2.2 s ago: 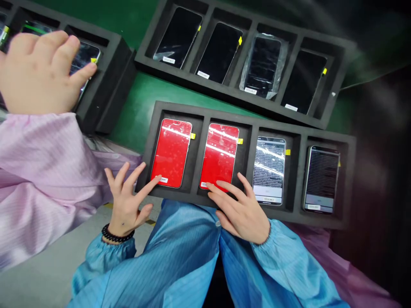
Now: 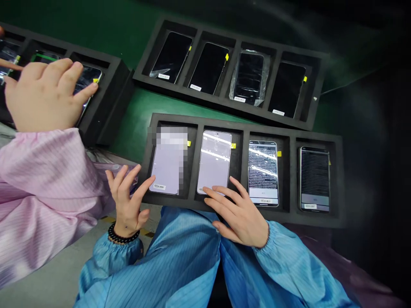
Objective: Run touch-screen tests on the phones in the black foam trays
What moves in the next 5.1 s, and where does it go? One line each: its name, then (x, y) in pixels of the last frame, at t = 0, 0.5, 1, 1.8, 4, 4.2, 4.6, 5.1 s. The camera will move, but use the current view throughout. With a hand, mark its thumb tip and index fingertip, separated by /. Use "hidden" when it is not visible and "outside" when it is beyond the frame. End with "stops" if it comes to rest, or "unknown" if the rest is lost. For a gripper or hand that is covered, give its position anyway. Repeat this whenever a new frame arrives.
smartphone with yellow tab: (215, 163) (215, 163) (224, 186) (253, 253) (251, 229) (213, 185) (223, 172) (223, 172)
left hand: (147, 209)/(153, 175) (216, 143)/(210, 137) unknown
right hand: (214, 219)/(205, 200) (244, 157)/(238, 154) (287, 184)/(269, 181) outside/(298, 290) (349, 209)/(313, 195) (379, 236)/(346, 215) (323, 218)/(298, 203) (300, 205)/(275, 196)

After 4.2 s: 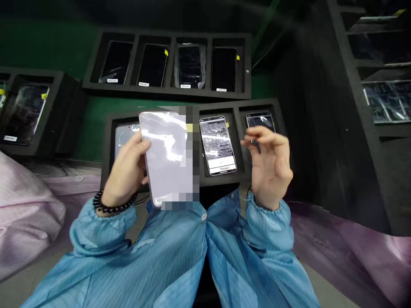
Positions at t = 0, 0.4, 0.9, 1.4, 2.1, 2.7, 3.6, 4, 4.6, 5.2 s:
smartphone with yellow tab: (125, 144) (125, 144) (125, 144) (138, 154) (166, 175) (196, 202) (201, 188) (204, 191) stops
smartphone with yellow tab: (167, 159) (176, 147) stops
left hand: (155, 138)/(164, 133) (144, 124)/(154, 131) (105, 125)/(119, 127) unknown
right hand: (275, 151)/(254, 144) (247, 155)/(230, 150) (231, 151)/(214, 151) (231, 152)/(215, 153) (222, 154)/(215, 163) (215, 236)/(223, 224) (198, 171)/(209, 184) (222, 152)/(203, 159) (227, 147)/(204, 141) (240, 147)/(212, 159)

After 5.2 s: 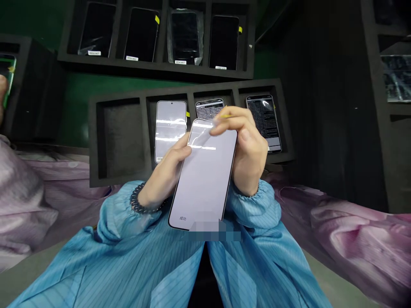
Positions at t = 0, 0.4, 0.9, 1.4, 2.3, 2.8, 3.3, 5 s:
smartphone with yellow tab: (204, 176) (198, 178) (198, 172) (201, 170) (205, 162) (201, 186) (201, 180) (100, 141)
left hand: (195, 143)/(210, 132) (194, 162)/(211, 139) (191, 161)/(197, 137) (193, 162)/(195, 139) (205, 166)/(199, 139) (196, 166)/(212, 147) (192, 165)/(206, 140) (88, 131)/(94, 112)
right hand: (244, 123)/(212, 138) (260, 129)/(236, 167) (251, 167)/(222, 170) (207, 158)/(214, 158) (194, 159)/(199, 138) (225, 149)/(222, 144) (242, 154)/(247, 137) (243, 174)/(232, 171)

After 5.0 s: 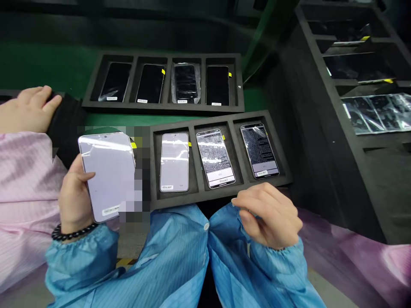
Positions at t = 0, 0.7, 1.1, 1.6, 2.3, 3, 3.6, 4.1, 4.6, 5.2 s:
smartphone with yellow tab: (110, 175) (137, 167) stops
left hand: (101, 167)/(107, 149) (119, 218)/(119, 194) (125, 219)/(128, 193) (131, 221)/(129, 193) (128, 220)/(120, 191) (126, 219)/(116, 192) (126, 221)/(121, 191) (114, 217)/(117, 181) (108, 213)/(120, 180) (123, 173)/(113, 148)
right hand: (240, 209)/(231, 205) (175, 194)/(169, 185) (172, 200)/(165, 185) (170, 207)/(165, 187) (169, 207)/(162, 183) (169, 206)/(162, 184) (170, 208)/(163, 184) (171, 203)/(171, 192) (179, 192)/(177, 187) (179, 191)/(177, 189)

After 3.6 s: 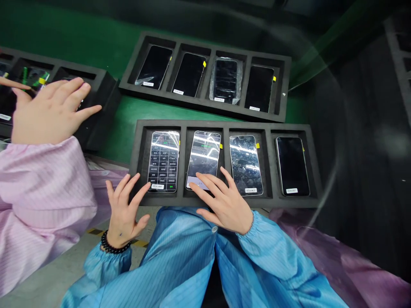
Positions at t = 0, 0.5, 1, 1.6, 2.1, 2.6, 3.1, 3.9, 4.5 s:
left hand: (149, 214)/(149, 184) (144, 210)/(149, 174) (138, 206)/(149, 173) (157, 167)/(147, 139) (152, 169)/(141, 140) (151, 171)/(142, 142) (157, 170)/(146, 141) (166, 176)/(173, 155) (187, 203)/(193, 177)
right hand: (194, 210)/(189, 185) (198, 207)/(196, 193) (207, 197)/(202, 190) (207, 196)/(203, 192) (205, 179)/(202, 161) (210, 190)/(203, 182) (225, 168)/(218, 167) (220, 169)/(214, 155) (313, 173)/(322, 158)

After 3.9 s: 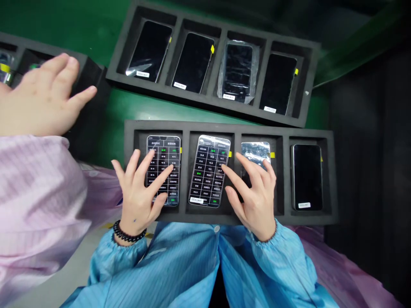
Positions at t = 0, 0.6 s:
black foam tray with four slots: (234, 173) (226, 175)
left hand: (167, 192)/(174, 167) (190, 217)/(197, 192)
right hand: (228, 184)/(222, 168) (334, 191)/(344, 172)

